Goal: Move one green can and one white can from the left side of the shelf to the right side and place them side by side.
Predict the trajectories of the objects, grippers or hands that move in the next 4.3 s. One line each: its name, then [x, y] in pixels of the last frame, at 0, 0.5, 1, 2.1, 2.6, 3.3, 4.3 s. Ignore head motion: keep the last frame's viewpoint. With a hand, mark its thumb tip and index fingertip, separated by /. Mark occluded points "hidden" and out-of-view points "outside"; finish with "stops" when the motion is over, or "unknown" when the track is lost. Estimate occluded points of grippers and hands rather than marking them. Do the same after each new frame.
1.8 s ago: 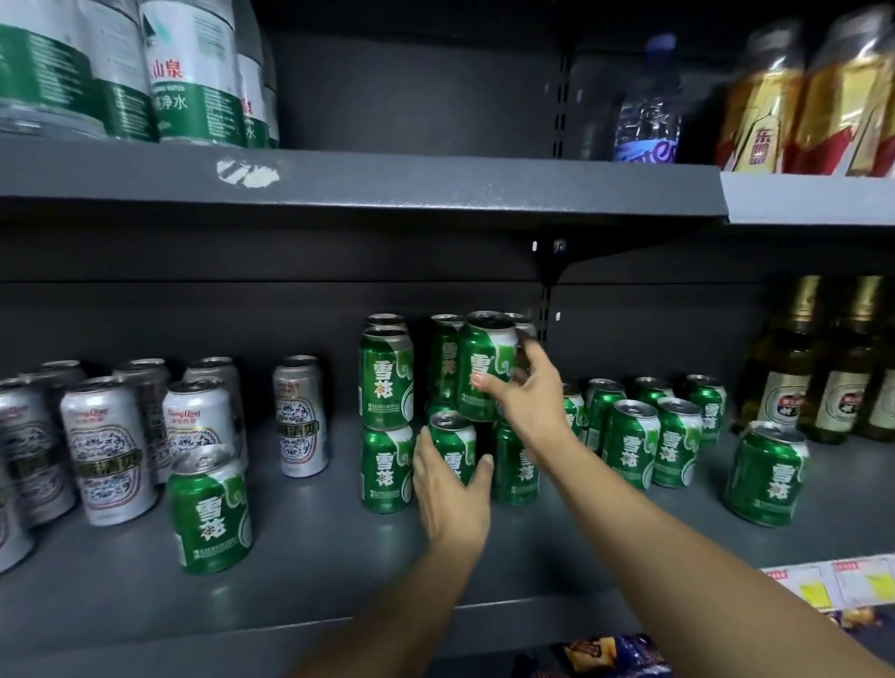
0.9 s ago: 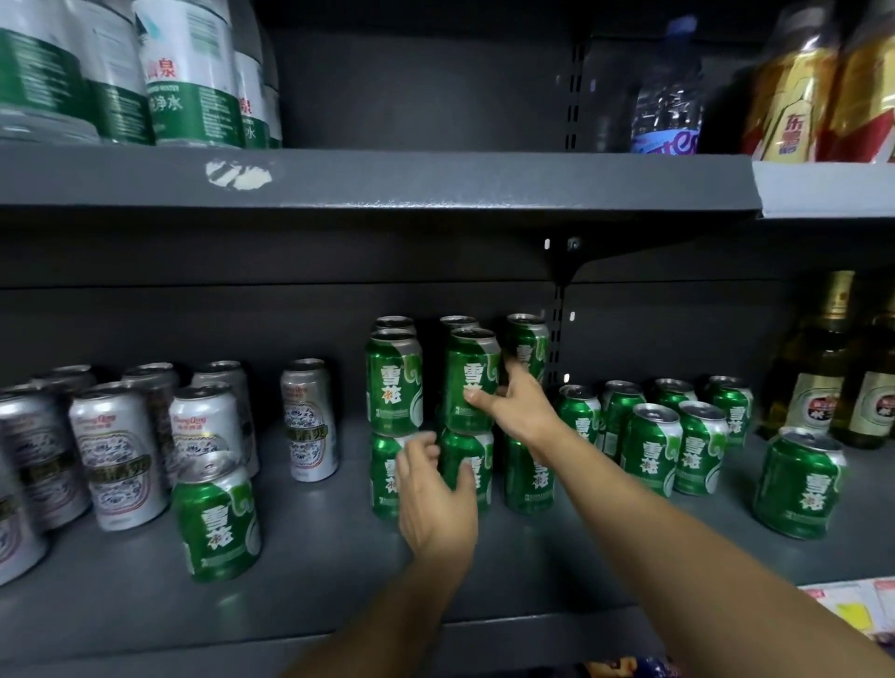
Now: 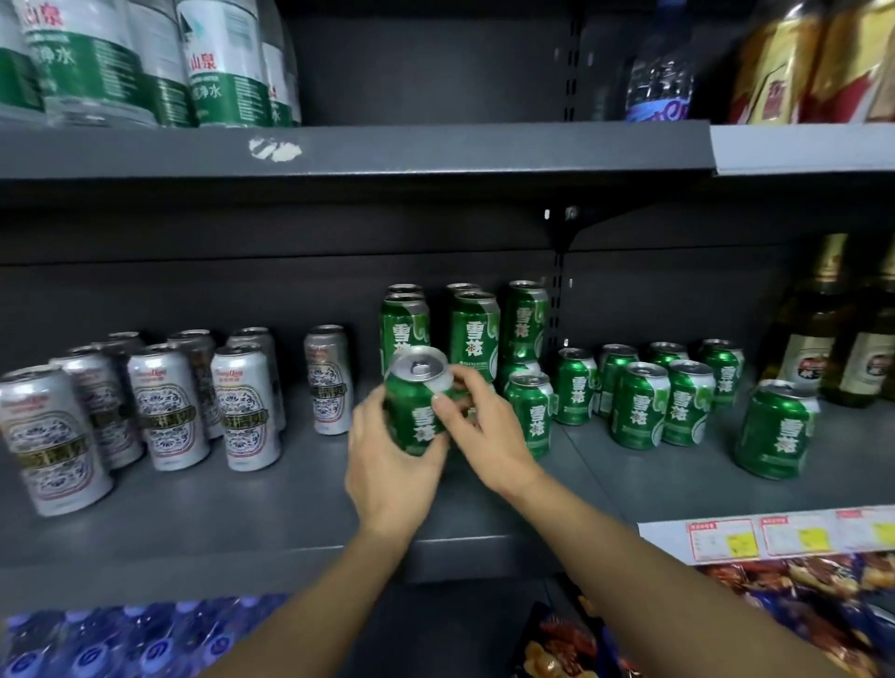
green beer can: [418, 400] [561, 339] [531, 336] stops
green beer can: [639, 404] [639, 404] [639, 404] [637, 405] [559, 427] [396, 445] [395, 451]
green beer can: [776, 428] [776, 428] [776, 428] [776, 428] [776, 428] [776, 428] [759, 421]
left hand: [446, 424]/[394, 385] [564, 440]/[504, 416] [571, 451]/[511, 417] [601, 469]/[608, 450] [595, 468]/[527, 414] [417, 472]/[375, 434] [522, 457]/[515, 428]
right hand: [431, 400]/[439, 370] [540, 352]/[578, 318] [514, 338]/[556, 314] [619, 394]/[647, 349] [547, 434]/[563, 365] [422, 448]/[438, 414] [721, 423]/[787, 416]

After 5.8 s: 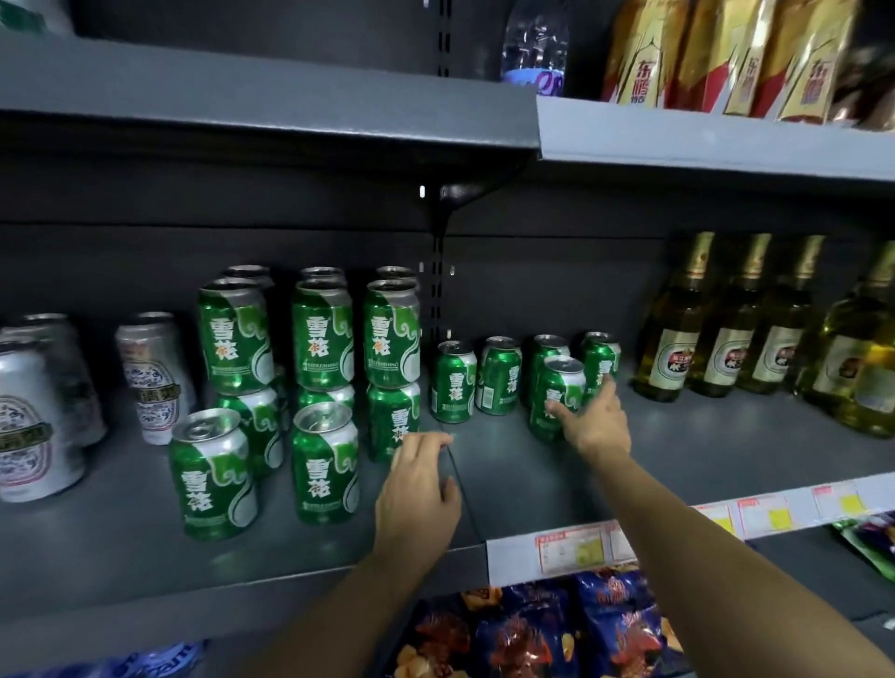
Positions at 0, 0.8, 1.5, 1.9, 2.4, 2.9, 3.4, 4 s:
green beer can: [558, 398] [445, 433] [411, 450] stops
green beer can: [453, 380] [453, 380] [453, 380] [453, 380] [465, 369] [481, 355] stops
green beer can: [499, 375] [499, 375] [499, 375] [499, 375] [514, 373] [518, 366] stops
green beer can: [547, 356] [547, 356] [547, 356] [547, 356] [551, 363] [555, 370] [513, 381] [513, 381]
green beer can: [598, 361] [598, 361] [598, 361] [598, 361] [598, 361] [598, 361] [598, 371] [550, 387]
left hand: [447, 471]/[452, 433] [353, 448]/[317, 399] [514, 448]/[487, 394] [479, 401]/[423, 379] [472, 392]/[432, 374] [503, 383]/[487, 344] [517, 371]/[517, 331] [538, 425]/[508, 385]
right hand: [547, 400]/[608, 377] [420, 446]/[457, 424] [531, 400]/[542, 392] [517, 351]/[526, 316] [503, 367]/[516, 325] [540, 369]/[542, 330] [589, 364]/[596, 329] [539, 387]/[543, 351]

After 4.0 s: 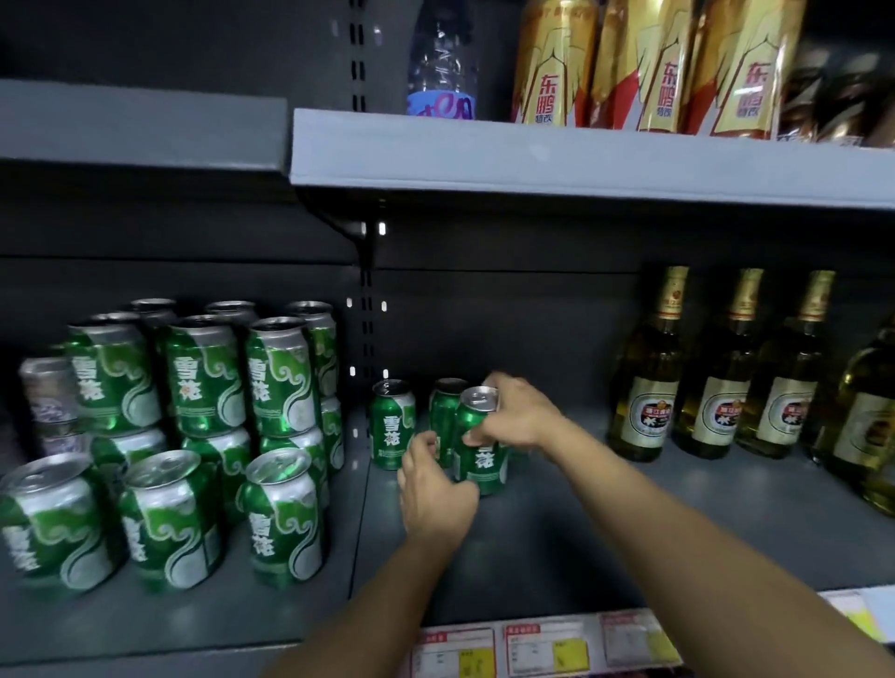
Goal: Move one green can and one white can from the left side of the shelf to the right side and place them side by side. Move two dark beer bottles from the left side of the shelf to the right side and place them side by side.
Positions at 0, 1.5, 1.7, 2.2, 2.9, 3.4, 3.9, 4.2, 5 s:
green beer can: [446, 418] [425, 345] [393, 347] [395, 347] [398, 336] stops
green beer can: [445, 430] [445, 430] [445, 430] [445, 430] [456, 371] [389, 369] stops
green beer can: [481, 440] [393, 450] [393, 448] [393, 448] [392, 448] [393, 457] stops
left hand: [459, 485]/[433, 435] [403, 469]/[357, 436] [404, 469]/[365, 437] [405, 469]/[365, 437] [404, 469]/[364, 436] [402, 470]/[362, 438] [401, 470]/[355, 438] [484, 477]/[465, 438] [608, 447]/[573, 416]
right hand: [459, 442]/[476, 398] [401, 345]/[436, 321] [371, 347]/[402, 323] [371, 341]/[419, 311] [431, 359]/[476, 357] [365, 352]/[410, 347] [359, 375]/[411, 360] [551, 350]/[584, 341] [629, 374]/[666, 359]

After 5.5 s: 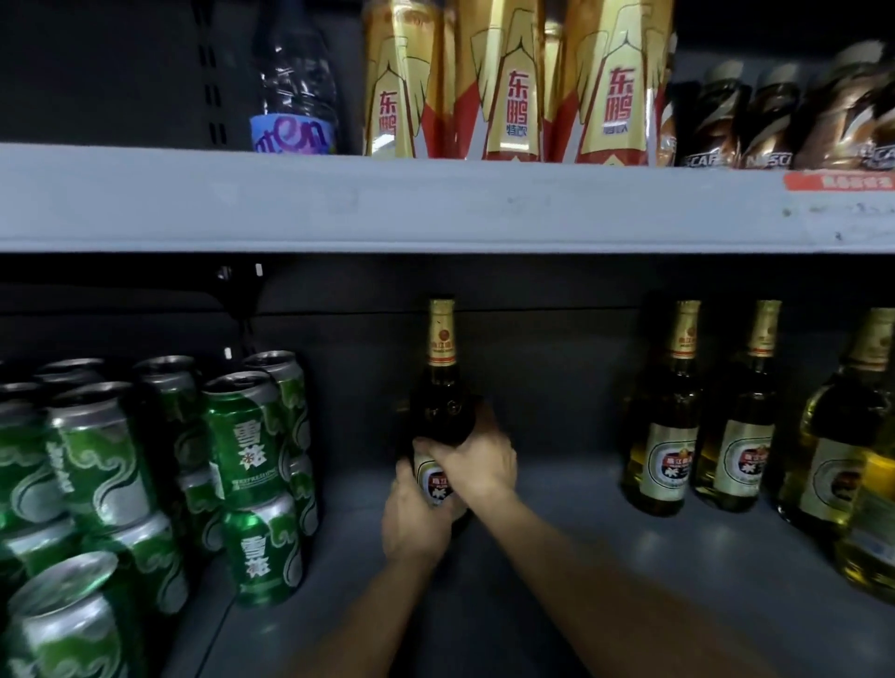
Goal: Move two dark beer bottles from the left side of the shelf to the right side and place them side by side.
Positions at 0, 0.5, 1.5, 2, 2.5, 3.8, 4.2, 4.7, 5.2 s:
dark beer bottle with gold neck: [441, 415] [416, 421] stops
dark beer bottle with gold neck: [667, 414] [667, 414] [673, 409] [601, 418] [536, 418] [502, 419] stops
dark beer bottle with gold neck: [875, 517] [875, 517] [875, 517] [875, 517] [875, 517] [875, 517] [875, 517] outside [811, 453]
left hand: [460, 496]/[418, 467] [429, 494]/[395, 465] [570, 491]/[545, 458] [607, 501]/[548, 446] [539, 484]/[512, 461] [509, 479]/[486, 464] [568, 500]/[542, 482] outside/[804, 470] [831, 486]/[776, 469]
right hand: [413, 436]/[461, 407] [388, 442]/[439, 406] [648, 420]/[706, 390] [573, 439]/[611, 413] [515, 441]/[554, 407] [502, 473]/[518, 447] [707, 448]/[723, 430] outside [789, 461]/[861, 425]

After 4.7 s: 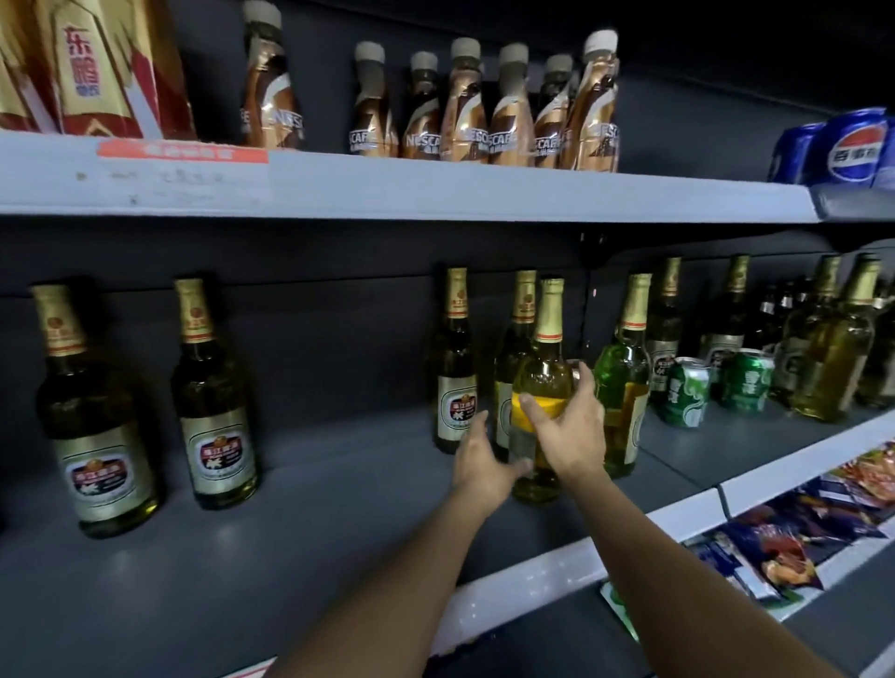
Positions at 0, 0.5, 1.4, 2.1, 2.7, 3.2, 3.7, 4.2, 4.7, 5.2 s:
dark beer bottle with gold neck: [454, 365] [454, 365] [454, 365] [454, 365] [453, 363] [400, 370] stops
dark beer bottle with gold neck: [515, 356] [515, 356] [515, 356] [515, 356] [515, 356] [515, 356] [515, 356] [506, 372] [466, 364] [467, 362]
dark beer bottle with gold neck: [541, 396] [476, 396] [339, 386] [306, 383] stops
left hand: [532, 462]/[485, 411] [478, 421]/[455, 414] [357, 446]/[318, 425] [315, 438]/[284, 423] [327, 439]/[291, 429] [328, 438]/[293, 430] [354, 429]/[322, 416] [419, 416]/[376, 402] [417, 417]/[375, 399] [434, 403]/[396, 388]
right hand: [522, 395]/[580, 359] [441, 406]/[503, 369] [322, 409]/[351, 392] [287, 396]/[336, 361] [431, 385]/[483, 358] [383, 392]/[424, 367] [441, 349]/[475, 339] [482, 405]/[519, 381] [444, 400]/[479, 376] [508, 347]/[526, 336]

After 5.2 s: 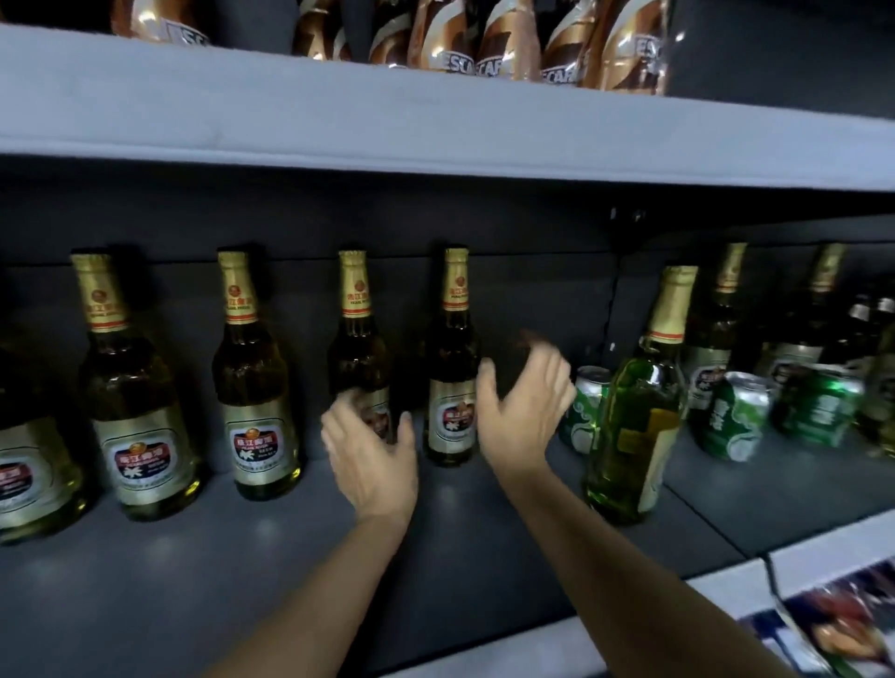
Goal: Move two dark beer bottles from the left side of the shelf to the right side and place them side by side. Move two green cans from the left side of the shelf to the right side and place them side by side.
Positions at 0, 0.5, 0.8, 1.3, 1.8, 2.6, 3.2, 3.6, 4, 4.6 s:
dark beer bottle with gold neck: [642, 403] [640, 394] [603, 399] [543, 370] [529, 360] [545, 358] [545, 358] hidden hidden hidden
green beer can: [586, 408] [586, 408] [586, 408] [586, 408] [598, 409] [634, 404] [465, 517] outside outside outside
green beer can: hidden [716, 409] [716, 409] [716, 409] [716, 409] [767, 414] [629, 537] outside outside outside
left hand: [401, 416]/[354, 396] [660, 474]/[605, 434] [632, 480]/[595, 444] [545, 433]/[510, 396] [535, 419]/[498, 391] [623, 410]/[631, 369] [474, 499]/[440, 441] outside outside outside
right hand: [490, 356]/[519, 341] [619, 388]/[672, 350] [577, 444]/[612, 376] [537, 391]/[555, 356] [577, 407]/[578, 359] [644, 414]/[649, 362] [489, 472]/[482, 406] outside outside outside

